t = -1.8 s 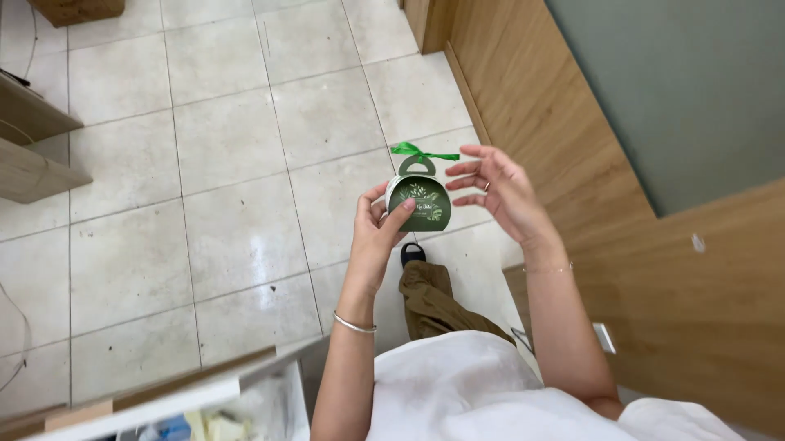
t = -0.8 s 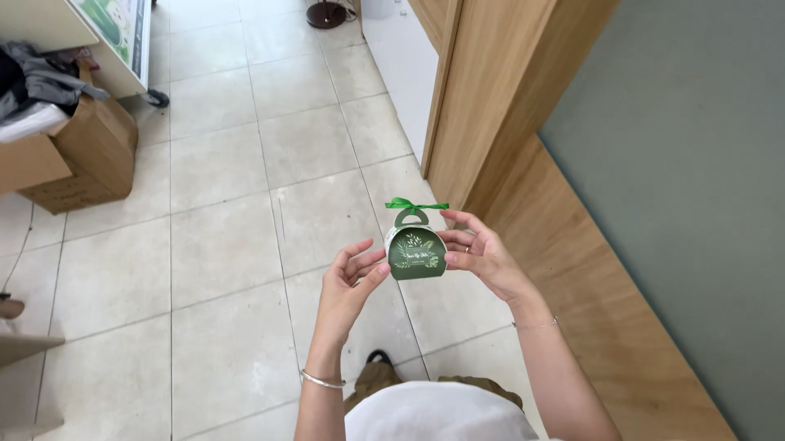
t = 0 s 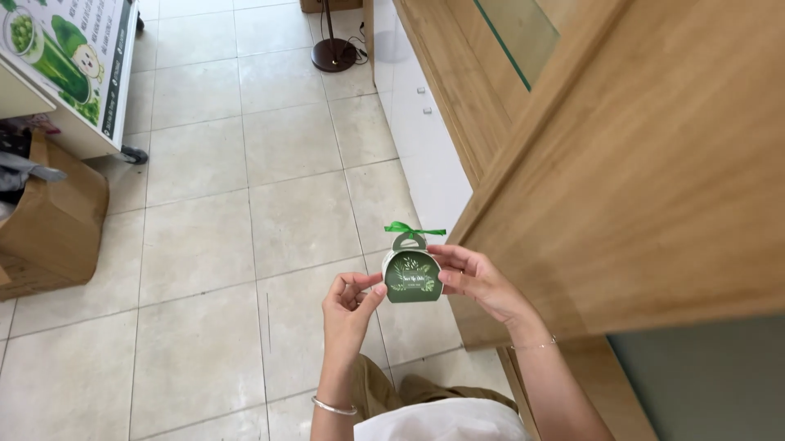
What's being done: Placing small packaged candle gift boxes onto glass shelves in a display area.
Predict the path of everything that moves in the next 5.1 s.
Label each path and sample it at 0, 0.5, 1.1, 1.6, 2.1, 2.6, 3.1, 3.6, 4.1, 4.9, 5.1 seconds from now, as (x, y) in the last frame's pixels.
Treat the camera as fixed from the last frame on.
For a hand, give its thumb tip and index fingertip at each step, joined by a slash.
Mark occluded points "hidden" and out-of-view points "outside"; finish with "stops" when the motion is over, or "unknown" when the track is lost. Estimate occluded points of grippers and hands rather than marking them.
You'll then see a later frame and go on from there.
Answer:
green and white leaf-print gift box with green ribbon: (412, 273) (368, 116) outside outside outside outside outside outside hidden hidden hidden
left hand: (381, 286)/(369, 282) (338, 102)/(332, 106) outside outside outside outside outside outside (287, 87)/(319, 91) (297, 358)/(318, 409) outside
right hand: (439, 274)/(426, 250) (379, 101)/(379, 96) outside outside outside outside outside (317, 29)/(311, 25) (210, 126)/(194, 140) (247, 368)/(246, 401) outside

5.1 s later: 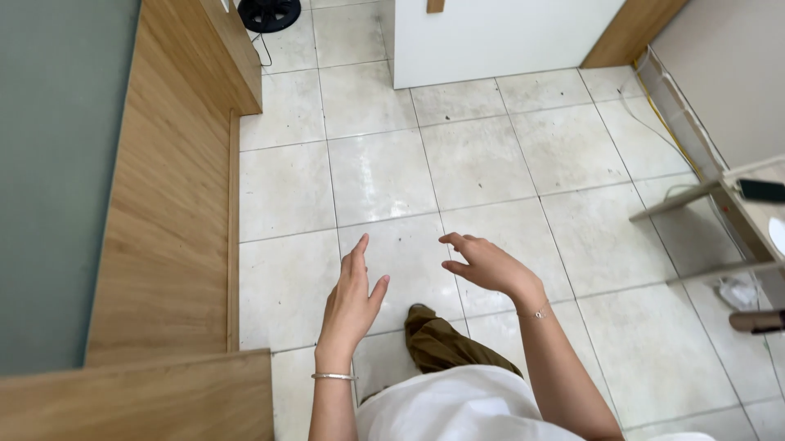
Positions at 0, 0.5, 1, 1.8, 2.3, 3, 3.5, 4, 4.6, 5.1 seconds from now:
left hand: (387, 276)/(362, 234) (345, 96)/(330, 79) outside outside outside outside outside outside outside outside
right hand: (443, 264)/(441, 242) (394, 87)/(396, 80) outside outside outside outside outside outside outside outside

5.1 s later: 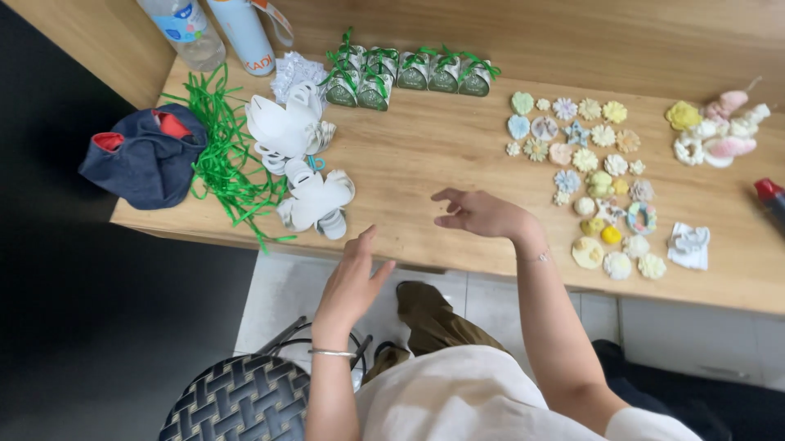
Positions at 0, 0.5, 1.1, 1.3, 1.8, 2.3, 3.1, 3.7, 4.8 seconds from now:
green and white leaf-print gift box with green ribbon: (375, 89) (375, 89) (374, 103) (380, 115) (341, 185) outside outside outside outside
left hand: (391, 262)/(371, 226) (379, 222)/(364, 212) (385, 210)/(370, 199) (387, 194)/(366, 179) (349, 204)/(286, 202) outside outside outside outside
right hand: (437, 221)/(436, 199) (395, 93)/(396, 80) (383, 97)/(381, 90) (387, 104)/(389, 100) (343, 153)/(341, 157) (252, 431)/(236, 439) outside outside outside

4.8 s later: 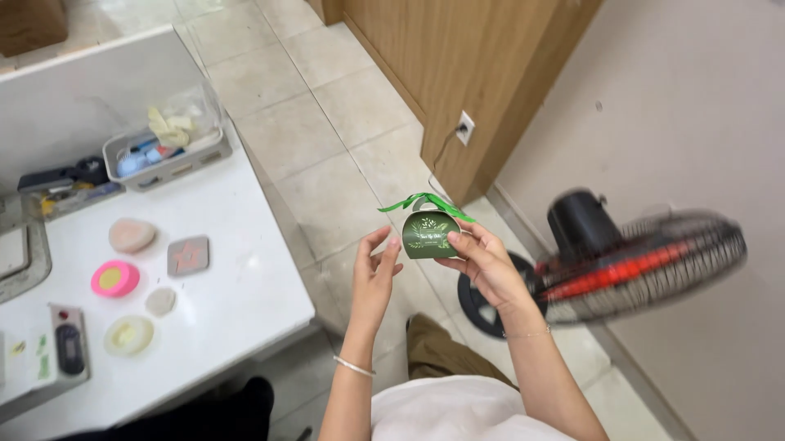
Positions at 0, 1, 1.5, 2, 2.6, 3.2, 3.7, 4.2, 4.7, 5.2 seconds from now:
green and white leaf-print gift box with green ribbon: (430, 232) outside outside outside outside outside outside outside outside outside
left hand: (395, 241)/(390, 231) outside outside outside outside outside outside outside outside outside
right hand: (455, 233)/(446, 221) outside outside outside outside outside outside outside outside outside

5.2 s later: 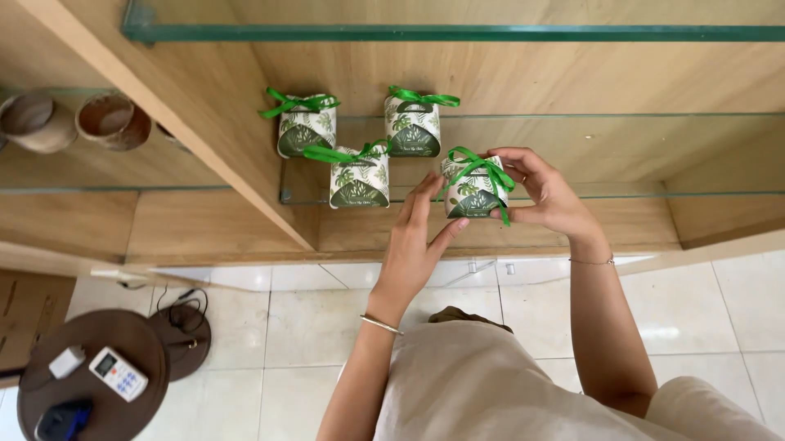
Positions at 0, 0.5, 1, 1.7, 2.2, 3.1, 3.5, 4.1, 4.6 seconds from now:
green and white leaf-print gift box with green ribbon: (473, 186) (475, 175) (472, 170) (485, 180) hidden hidden hidden hidden hidden
left hand: (465, 220)/(440, 176) (459, 209)/(441, 175) (448, 203)/(437, 169) (595, 323)/(610, 301) outside outside outside outside outside
right hand: (502, 216)/(492, 154) (501, 206)/(489, 139) (493, 202)/(488, 134) (643, 326)/(657, 310) outside outside outside outside outside

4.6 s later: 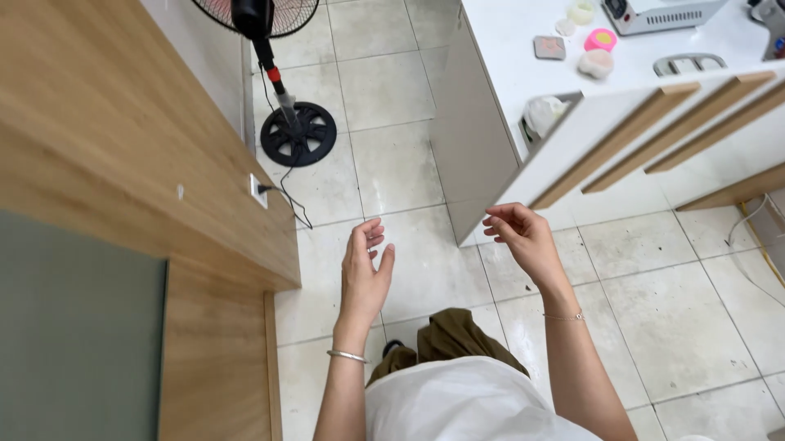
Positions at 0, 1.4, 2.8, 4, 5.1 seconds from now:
left hand: (391, 246)/(378, 223) outside outside outside outside
right hand: (495, 217)/(487, 212) outside outside outside outside

